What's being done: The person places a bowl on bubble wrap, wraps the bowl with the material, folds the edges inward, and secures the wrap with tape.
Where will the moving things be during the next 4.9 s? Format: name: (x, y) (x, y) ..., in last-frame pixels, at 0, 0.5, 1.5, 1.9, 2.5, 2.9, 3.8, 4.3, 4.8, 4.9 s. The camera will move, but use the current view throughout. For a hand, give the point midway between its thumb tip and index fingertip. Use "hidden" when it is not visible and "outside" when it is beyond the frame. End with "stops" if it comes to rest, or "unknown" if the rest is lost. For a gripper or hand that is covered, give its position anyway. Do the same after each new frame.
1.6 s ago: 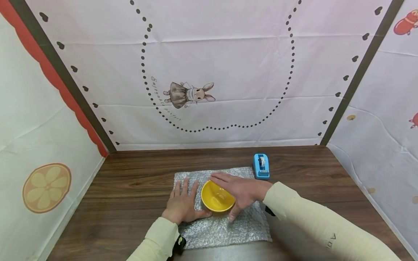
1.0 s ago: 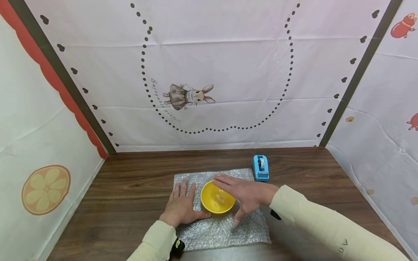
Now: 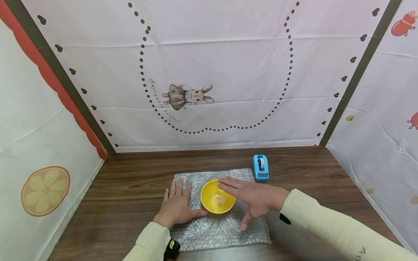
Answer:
right hand: (221, 205) (225, 207) (231, 207) (235, 207) (238, 211) (239, 216) (237, 225) (234, 228) (238, 224) (238, 223)

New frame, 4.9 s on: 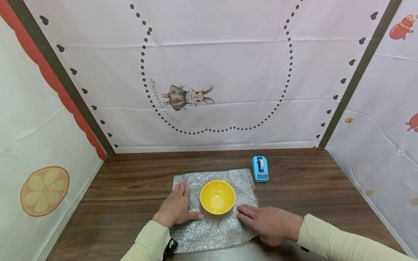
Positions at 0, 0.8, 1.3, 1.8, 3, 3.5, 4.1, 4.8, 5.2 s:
right hand: (238, 224) (246, 224) (245, 223) (245, 219) (238, 211) (237, 210) stops

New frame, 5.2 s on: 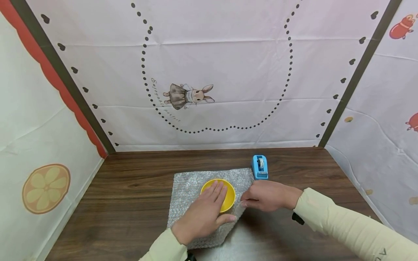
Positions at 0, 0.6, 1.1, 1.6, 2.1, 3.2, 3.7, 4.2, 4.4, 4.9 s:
bubble wrap sheet: (212, 211) (199, 206) (199, 206) (199, 206) (199, 204) (208, 209) stops
left hand: (223, 200) (235, 199) (235, 199) (232, 195) (232, 193) (210, 183) stops
right hand: (234, 207) (235, 207) (233, 206) (234, 202) (235, 199) (234, 191) stops

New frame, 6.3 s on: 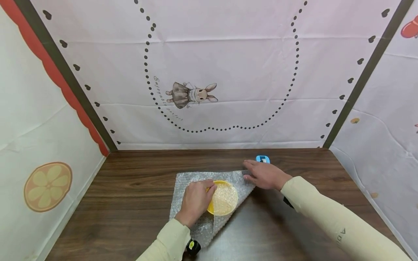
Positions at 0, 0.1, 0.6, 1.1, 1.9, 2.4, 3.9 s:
right hand: (235, 170) (235, 170) (239, 173) (238, 171) (238, 169) (233, 166) (216, 176)

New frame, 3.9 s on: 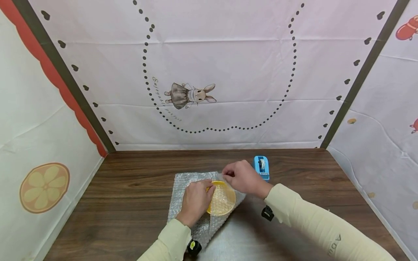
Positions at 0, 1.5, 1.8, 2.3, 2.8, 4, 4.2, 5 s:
bubble wrap sheet: (208, 210) (205, 212) (205, 211) (205, 211) (201, 212) (200, 214) (199, 213) (195, 213)
left hand: (207, 185) (205, 185) (204, 186) (204, 185) (204, 185) (204, 185) (201, 182) (187, 172)
right hand: (214, 176) (204, 191) (212, 185) (228, 195) (220, 202) unknown

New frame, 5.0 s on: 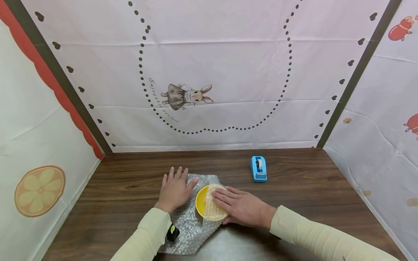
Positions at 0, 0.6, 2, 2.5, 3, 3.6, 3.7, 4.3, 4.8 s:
bubble wrap sheet: (193, 214) (192, 214) (191, 213) (190, 213) (191, 213) (193, 215) (193, 215) (201, 222) (192, 215)
left hand: (184, 173) (176, 175) (174, 171) (177, 169) (183, 168) (191, 170) (192, 170) (205, 183) (210, 194)

